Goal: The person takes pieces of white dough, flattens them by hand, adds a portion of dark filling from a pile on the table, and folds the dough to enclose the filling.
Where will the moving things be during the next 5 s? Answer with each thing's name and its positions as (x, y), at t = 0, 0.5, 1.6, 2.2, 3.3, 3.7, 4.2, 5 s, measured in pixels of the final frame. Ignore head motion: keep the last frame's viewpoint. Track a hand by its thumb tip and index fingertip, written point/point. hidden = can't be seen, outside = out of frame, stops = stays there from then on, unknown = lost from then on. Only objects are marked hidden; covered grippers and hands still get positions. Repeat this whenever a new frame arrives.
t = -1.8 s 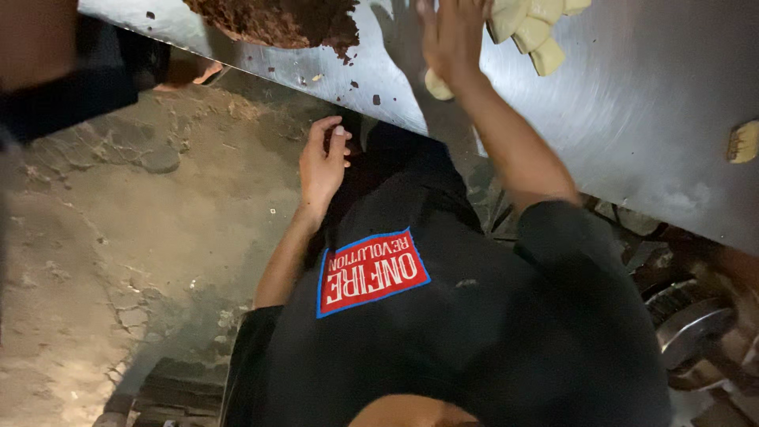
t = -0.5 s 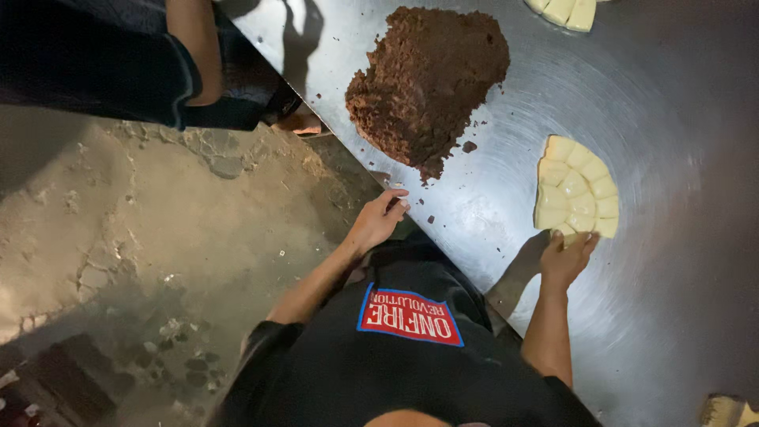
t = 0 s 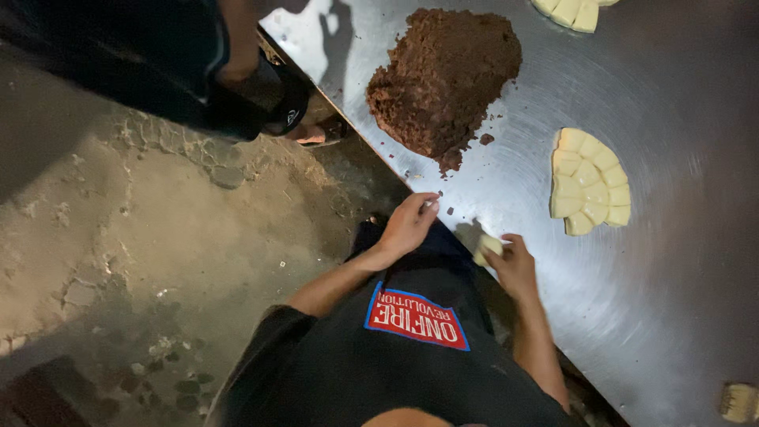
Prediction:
white dough piece: (487, 248) (439, 174) (380, 159) (408, 133) (419, 154) (429, 163) (431, 135) (437, 192)
left hand: (437, 205)/(437, 196) (418, 128)/(429, 152) (361, 151)/(375, 146) (393, 130)/(410, 120) (418, 158)/(425, 149) (424, 172)/(425, 141) (444, 197)/(417, 135) (422, 168)/(427, 174)
right hand: (486, 251)/(500, 239) (450, 157)/(452, 165) (476, 98)/(475, 91) (422, 138)/(424, 132) (423, 183)/(424, 166) (437, 183)/(456, 146) (428, 167)/(435, 149) (443, 193)/(452, 178)

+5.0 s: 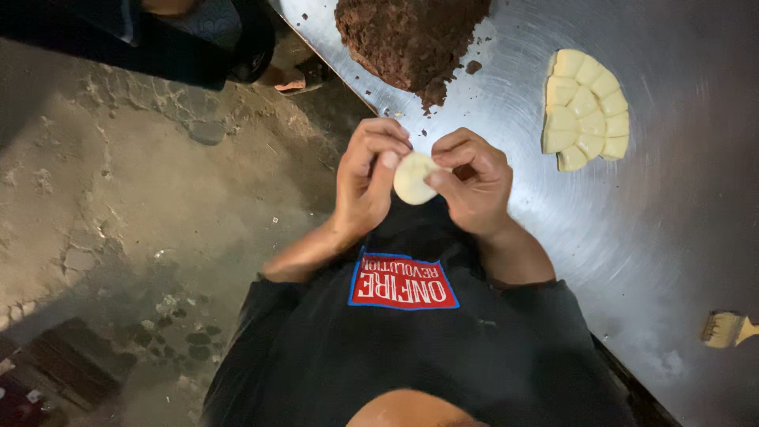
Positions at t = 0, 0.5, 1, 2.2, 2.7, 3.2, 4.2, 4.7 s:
white dough piece: (415, 178) (425, 167) (489, 136) (478, 148) hidden hidden hidden hidden
white dough piece: (567, 63) (567, 63) (567, 63) (567, 63) (567, 63) (574, 75) (417, 148) (452, 90)
left hand: (396, 152)/(403, 157) (399, 101)/(430, 132) (460, 123)/(468, 138) (389, 140)/(403, 141) (420, 120)/(420, 114) (562, 74)/(549, 64) (384, 138)/(404, 129) (378, 95)/(411, 94)
right hand: (422, 178)/(432, 161) (432, 181)/(441, 141) (495, 142)/(494, 139) (485, 155)/(479, 136) (435, 95)/(428, 73) (529, 189)/(526, 182) (406, 155)/(423, 142) (421, 134)/(427, 118)

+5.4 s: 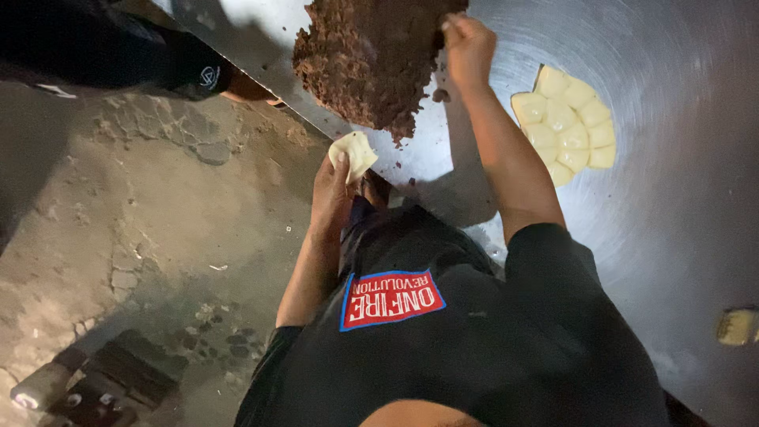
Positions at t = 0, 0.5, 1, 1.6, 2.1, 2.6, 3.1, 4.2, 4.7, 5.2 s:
white dough piece: (352, 155) (370, 150) (373, 141) (374, 180) (391, 184) (388, 254) (383, 215) (471, 147) (468, 124) hidden
left hand: (341, 155)/(353, 144) (344, 129)/(385, 117) (358, 132)/(382, 118) (380, 172)/(386, 145) (371, 243)/(383, 181) (384, 221)/(388, 212) (368, 152)/(390, 176) (404, 144)/(408, 149) (391, 148)/(402, 149) (380, 150)/(393, 148)
right hand: (447, 31)/(447, 25) (390, 152)/(393, 142) (414, 125)/(410, 131) (383, 199)/(394, 178) (402, 189)/(406, 177) (399, 251)/(405, 231) (383, 236)/(396, 220) (469, 109)/(485, 93) (459, 78)/(467, 77) unknown

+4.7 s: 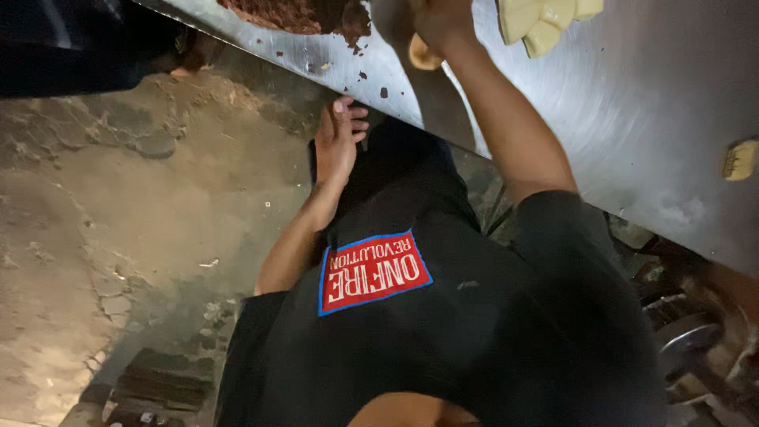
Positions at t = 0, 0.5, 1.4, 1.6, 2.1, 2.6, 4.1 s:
white dough piece: outside outside outside outside outside (319, 135) (205, 184)
left hand: (340, 104)/(354, 102) (329, 110)/(345, 103) (360, 100)/(361, 89) (408, 48)/(395, 25) outside (312, 117)/(303, 91) (195, 178)/(200, 158)

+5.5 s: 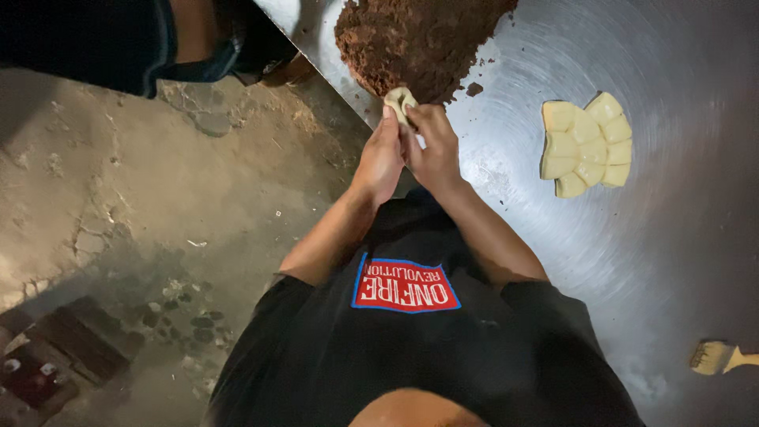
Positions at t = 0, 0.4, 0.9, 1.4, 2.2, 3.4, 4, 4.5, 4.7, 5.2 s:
white dough piece: (401, 107) (430, 154) (467, 146) (464, 220) (480, 163) hidden (504, 157) hidden hidden hidden
white dough piece: (557, 116) (557, 116) (557, 116) (557, 116) (557, 116) (557, 116) (557, 116) (557, 116) (574, 138) (432, 165)
left hand: (384, 111)/(405, 111) (415, 156)/(419, 127) (427, 184)/(427, 130) (433, 180)/(440, 174) (472, 124)/(489, 147) (440, 157)/(438, 142) (420, 157)/(421, 145) (543, 122)/(523, 121) (564, 138)/(547, 124) (429, 143)/(430, 129)
right hand: (410, 125)/(413, 113) (433, 168)/(455, 136) (468, 143)/(474, 136) (466, 210)/(472, 177) (481, 183)/(483, 156) (503, 116)/(525, 91) (508, 160)/(504, 146) (525, 175)/(522, 165) (613, 178)/(611, 168) (511, 148)/(518, 121)

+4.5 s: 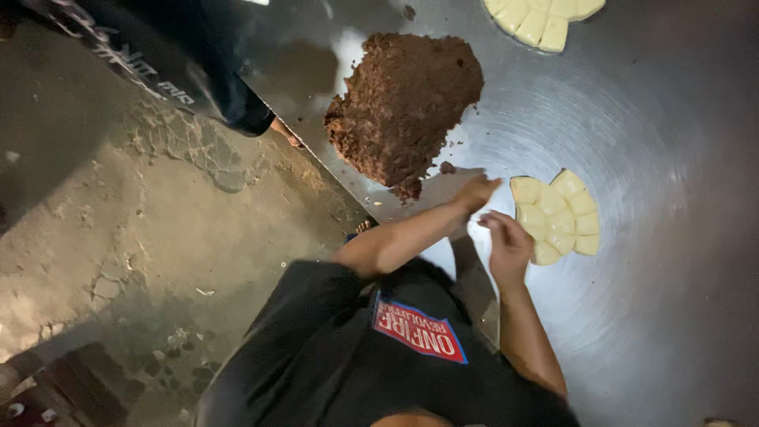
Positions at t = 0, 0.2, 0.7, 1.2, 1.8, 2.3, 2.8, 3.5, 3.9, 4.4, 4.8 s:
white dough piece: (525, 190) (544, 194) (370, 233) (184, 273) (361, 167) (368, 154) (368, 151) (330, 158) (303, 185) (287, 208) (337, 254)
left hand: (513, 178)/(498, 177) (535, 192)/(519, 180) (406, 192)/(408, 181) (361, 186)/(369, 199) (363, 169)/(376, 164) (346, 171)/(358, 166) (377, 158)/(400, 153) (358, 158)/(394, 165) (391, 202)/(402, 172) (372, 233)/(387, 177) (386, 227)/(396, 217)
right hand: (490, 220)/(486, 211) (573, 226)/(571, 217) (479, 198)/(485, 176) (376, 202)/(380, 202) (417, 187)/(407, 161) (456, 113)/(455, 109) (405, 179)/(405, 169) (384, 195)/(383, 181) (395, 214)/(412, 189) (408, 202)/(415, 193) (407, 251)/(408, 230)

